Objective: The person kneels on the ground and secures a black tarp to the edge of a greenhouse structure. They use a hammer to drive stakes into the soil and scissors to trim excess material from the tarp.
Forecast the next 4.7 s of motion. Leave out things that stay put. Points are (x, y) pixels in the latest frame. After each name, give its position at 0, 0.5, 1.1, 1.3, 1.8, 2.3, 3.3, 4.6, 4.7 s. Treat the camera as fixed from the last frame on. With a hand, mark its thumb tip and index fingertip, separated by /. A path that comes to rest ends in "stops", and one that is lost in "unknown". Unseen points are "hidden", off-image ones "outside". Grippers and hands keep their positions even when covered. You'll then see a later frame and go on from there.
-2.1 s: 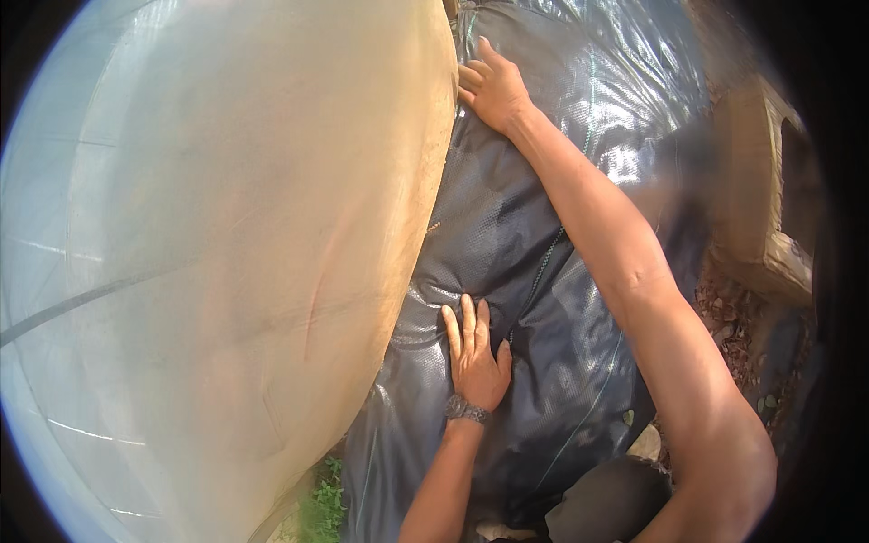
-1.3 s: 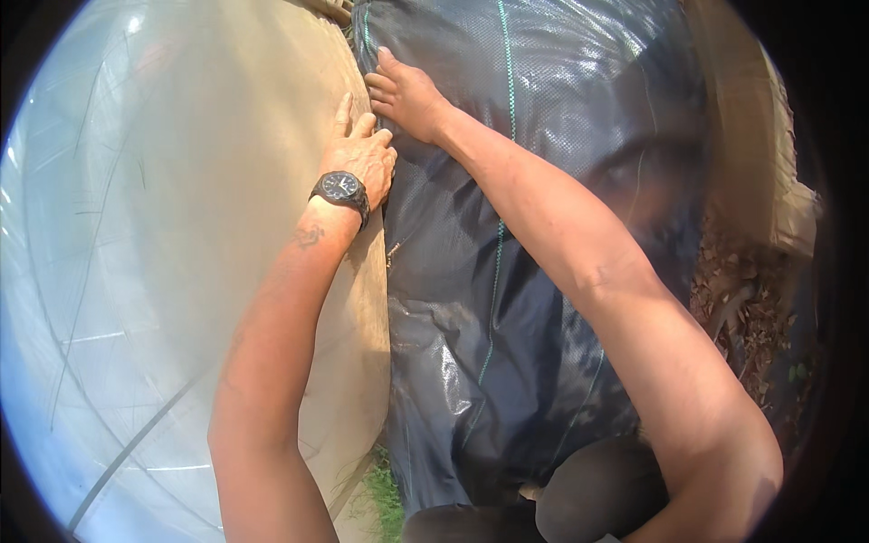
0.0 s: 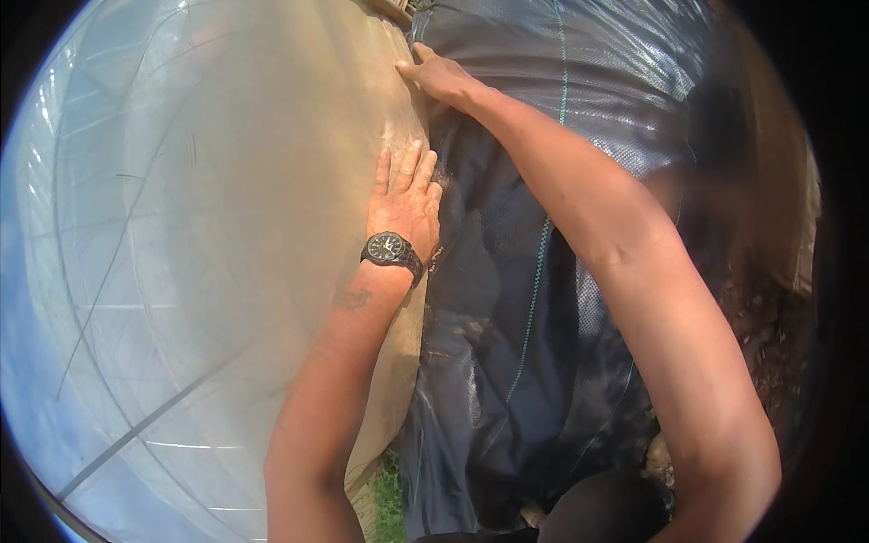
black woven tarp with green stripes: (530, 271) (550, 266) (551, 226) (559, 226) (564, 226) (568, 245) (503, 408) (477, 481) (474, 483)
left hand: (431, 203)/(429, 178) (484, 218)/(475, 168) (500, 221)/(484, 170) (498, 224)/(480, 172) (497, 221)/(483, 172) (494, 218)/(484, 173) (426, 422)/(409, 403) (403, 440)/(401, 433) (402, 446)/(399, 439)
right hand: (394, 64)/(419, 43) (394, 26)/(406, 37) (398, 11)/(410, 23) (379, 6)/(406, 14) (378, 14)/(409, 15) (380, 21)/(410, 25) (460, 289)/(439, 263) (405, 422)/(401, 421) (398, 423)/(396, 422)

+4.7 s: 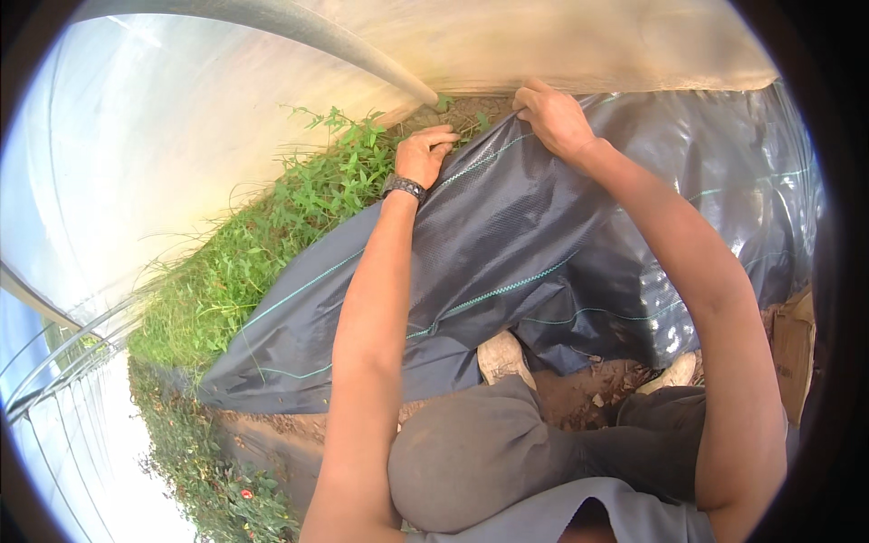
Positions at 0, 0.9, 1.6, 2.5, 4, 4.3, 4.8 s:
black woven tarp with green stripes: (523, 258) (516, 256) (524, 254) (497, 245) (490, 240) (506, 237) (509, 233)
left hand: (446, 143)/(453, 132) (423, 177)/(416, 167) (377, 103)/(369, 101) (452, 131)/(464, 100) (427, 149)/(436, 128) (462, 137)/(466, 112) (492, 126)/(473, 99)
right hand: (524, 110)/(520, 106) (526, 101)/(521, 99) (521, 99)/(521, 84) (468, 161)/(464, 113) (455, 147)/(461, 107) (462, 142)/(462, 107) (543, 99)/(533, 95)

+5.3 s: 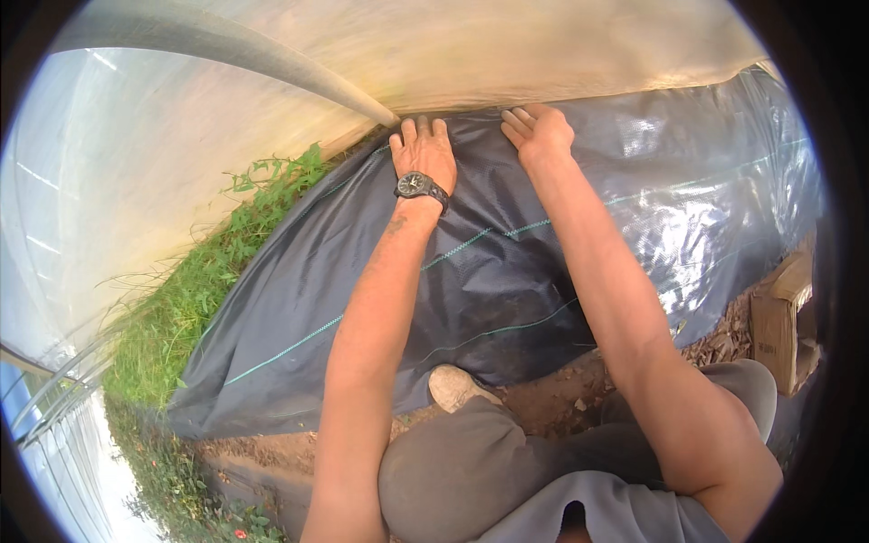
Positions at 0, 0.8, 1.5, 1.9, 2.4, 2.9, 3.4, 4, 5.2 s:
black woven tarp with green stripes: (489, 251) (498, 249) (495, 241) (500, 243) (504, 240) (499, 242) (519, 241) (515, 239) (427, 269)
left hand: (445, 144)/(436, 123) (463, 147)/(457, 114) (461, 142)/(457, 106) (464, 145)/(460, 101) (464, 137)/(457, 90) (464, 134)/(451, 97) (455, 131)/(438, 105) (444, 141)/(434, 110) (383, 160)/(364, 137)
right hand: (539, 106)/(527, 103) (584, 83)/(574, 89) (589, 62)/(571, 84) (592, 53)/(571, 77) (592, 51)/(570, 76) (597, 58)/(572, 76) (599, 67)/(568, 81) (530, 116)/(542, 92) (406, 172)/(394, 130)

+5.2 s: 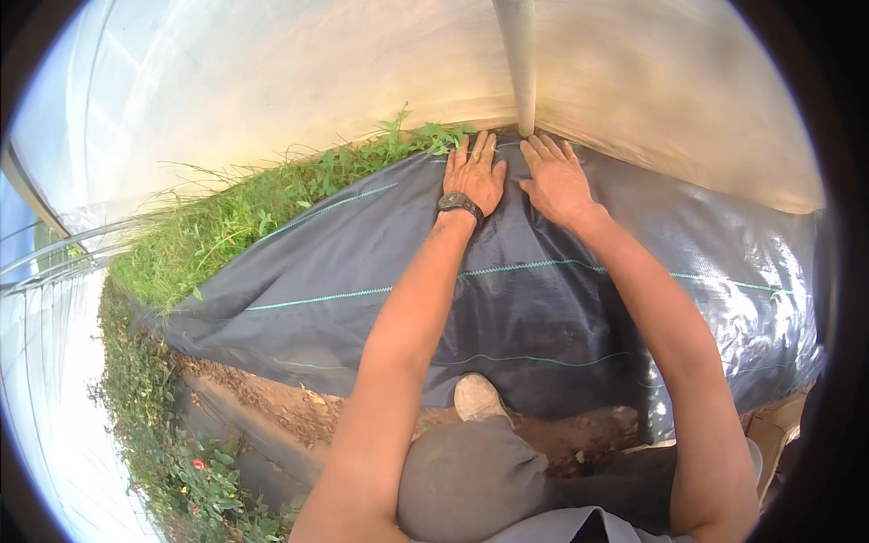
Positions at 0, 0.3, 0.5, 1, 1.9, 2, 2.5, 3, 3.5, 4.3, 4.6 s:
black woven tarp with green stripes: (502, 278) (484, 275) (487, 278) (480, 274) (488, 279) (487, 279) (482, 276) (481, 276) (473, 272) (442, 262) (453, 252)
left hand: (502, 162)/(490, 132) (474, 147)/(479, 142) (472, 159)/(480, 141) (445, 148)/(439, 137) (431, 159)/(426, 158) (420, 158)/(415, 157) (417, 142)/(415, 141) (381, 164)/(368, 168) (356, 153)/(354, 144) (391, 133)/(396, 126) (398, 130)/(402, 124)
right hand: (521, 182)/(523, 139) (486, 173)/(494, 135) (489, 177)/(495, 135) (491, 180)/(495, 136) (496, 181)/(496, 133) unknown

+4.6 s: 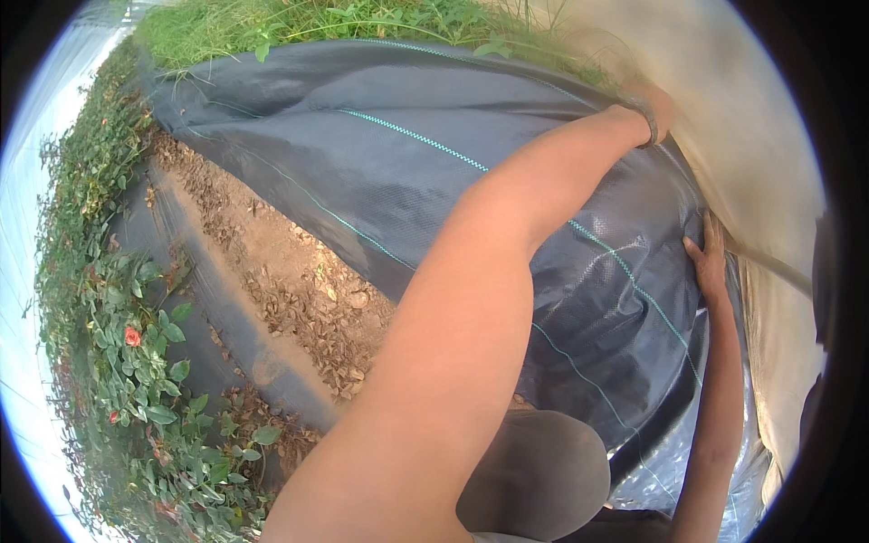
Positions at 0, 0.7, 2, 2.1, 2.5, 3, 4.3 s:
black woven tarp with green stripes: (577, 244) (577, 253) (585, 262) (588, 260) (586, 256) (587, 255) (555, 225)
left hand: (648, 121)/(649, 118) (635, 122)/(650, 127) (645, 134)/(641, 131) (644, 133)/(638, 129) (641, 133)/(635, 128) (643, 130)/(634, 121) (564, 80)/(568, 78)

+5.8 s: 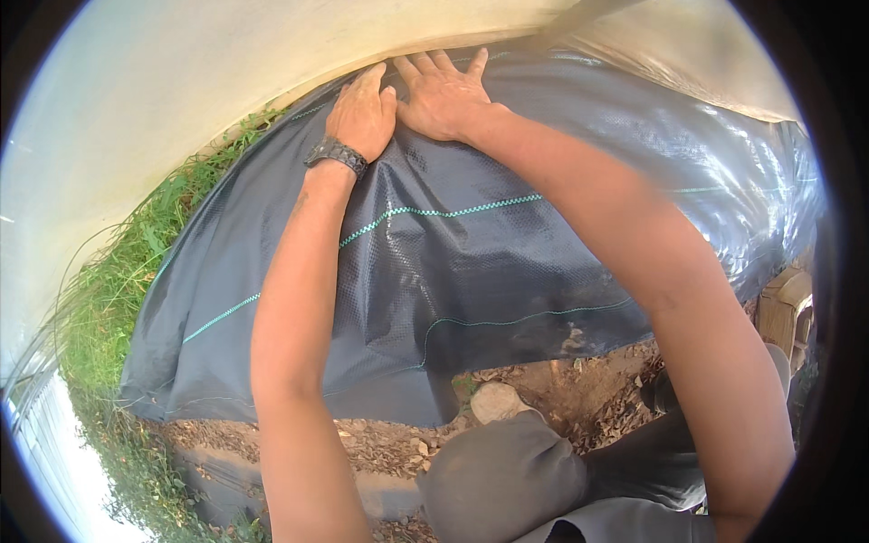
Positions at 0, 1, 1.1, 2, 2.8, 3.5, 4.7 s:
black woven tarp with green stripes: (455, 238) (478, 225) (480, 227) (509, 216) (526, 215) (530, 222) (499, 300)
left hand: (388, 88)/(381, 62) (447, 87)/(453, 53) (444, 95)/(452, 61) (457, 93)/(482, 58) (466, 84)/(485, 51) (481, 76)/(493, 49) unknown
right hand: (388, 98)/(400, 51) (475, 113)/(485, 61) (478, 119)/(485, 66) unknown

